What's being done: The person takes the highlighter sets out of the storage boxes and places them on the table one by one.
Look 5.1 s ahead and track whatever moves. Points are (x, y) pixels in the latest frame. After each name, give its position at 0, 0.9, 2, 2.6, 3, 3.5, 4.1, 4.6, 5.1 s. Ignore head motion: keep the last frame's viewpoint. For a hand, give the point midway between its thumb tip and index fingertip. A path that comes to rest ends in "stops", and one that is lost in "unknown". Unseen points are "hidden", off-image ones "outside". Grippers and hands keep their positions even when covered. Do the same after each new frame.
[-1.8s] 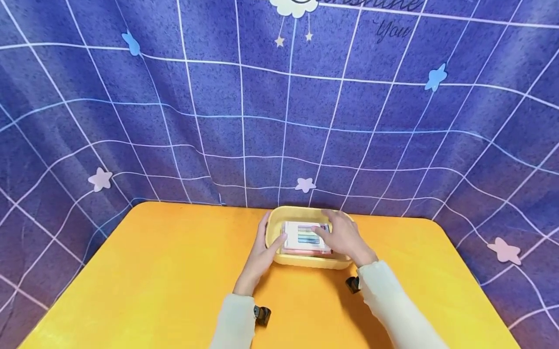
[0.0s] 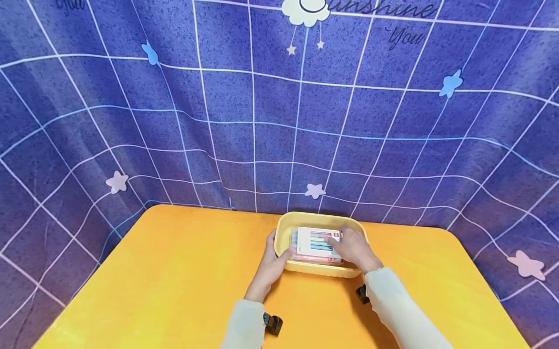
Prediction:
white box of highlighters with a window: (319, 242) (317, 243) (314, 240) (312, 238) (318, 238) (322, 242) (318, 247) (315, 251) (310, 263)
right hand: (328, 234) (329, 242) (322, 244) (317, 239) (324, 241) (330, 248) (326, 257) (322, 265) (315, 276)

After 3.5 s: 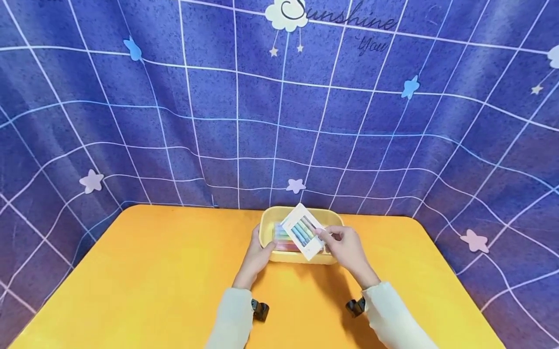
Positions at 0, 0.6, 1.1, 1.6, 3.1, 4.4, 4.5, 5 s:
white box of highlighters with a window: (304, 232) (300, 236) (298, 240) (293, 251) (292, 272) (285, 283) stops
right hand: (312, 236) (308, 244) (305, 251) (299, 262) (292, 286) (286, 298) stops

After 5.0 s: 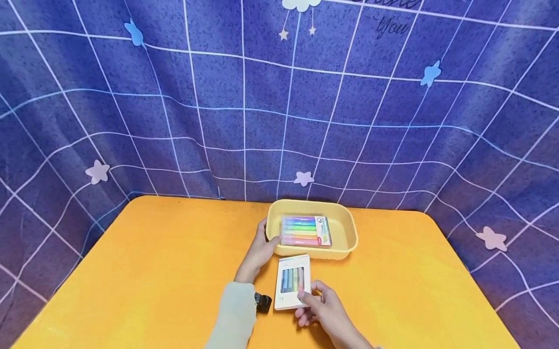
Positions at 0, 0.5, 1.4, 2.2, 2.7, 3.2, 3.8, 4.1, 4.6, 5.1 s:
right hand: (292, 294) (294, 300) (295, 300) (296, 298) (296, 299) (301, 293) (309, 282) (311, 275) (314, 261) (317, 252)

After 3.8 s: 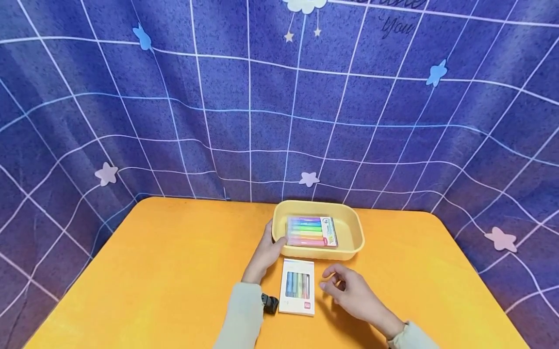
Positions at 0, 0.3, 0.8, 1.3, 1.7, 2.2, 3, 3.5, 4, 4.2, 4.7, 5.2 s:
right hand: (316, 283) (318, 276) (321, 262) (323, 253) (326, 242) (325, 234) (322, 226) (319, 222) (319, 218) (319, 217) stops

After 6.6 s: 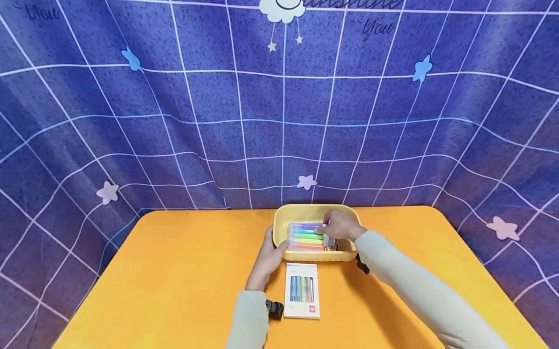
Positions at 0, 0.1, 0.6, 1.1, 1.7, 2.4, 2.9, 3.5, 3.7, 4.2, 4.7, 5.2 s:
clear pack of rainbow highlighters: (313, 237) (312, 237) (311, 237) (311, 235) (313, 236) (314, 237) (314, 238) (314, 236) (315, 236) (318, 235) (320, 230) (321, 226)
right hand: (315, 229) (313, 229) (313, 228) (315, 228) (319, 231) (323, 235) (323, 236) (322, 232) (323, 229) (324, 229) (327, 222) (331, 219)

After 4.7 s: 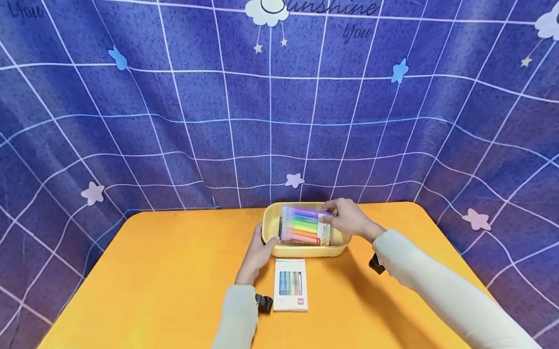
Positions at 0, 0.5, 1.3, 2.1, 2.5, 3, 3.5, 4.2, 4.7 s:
clear pack of rainbow highlighters: (307, 226) (308, 221) (323, 213) (324, 225) (325, 230) (325, 239) (327, 251) (333, 263) (336, 267)
right hand: (314, 217) (317, 215) (334, 214) (337, 227) (339, 232) (338, 246) (338, 259) (345, 271) (348, 276)

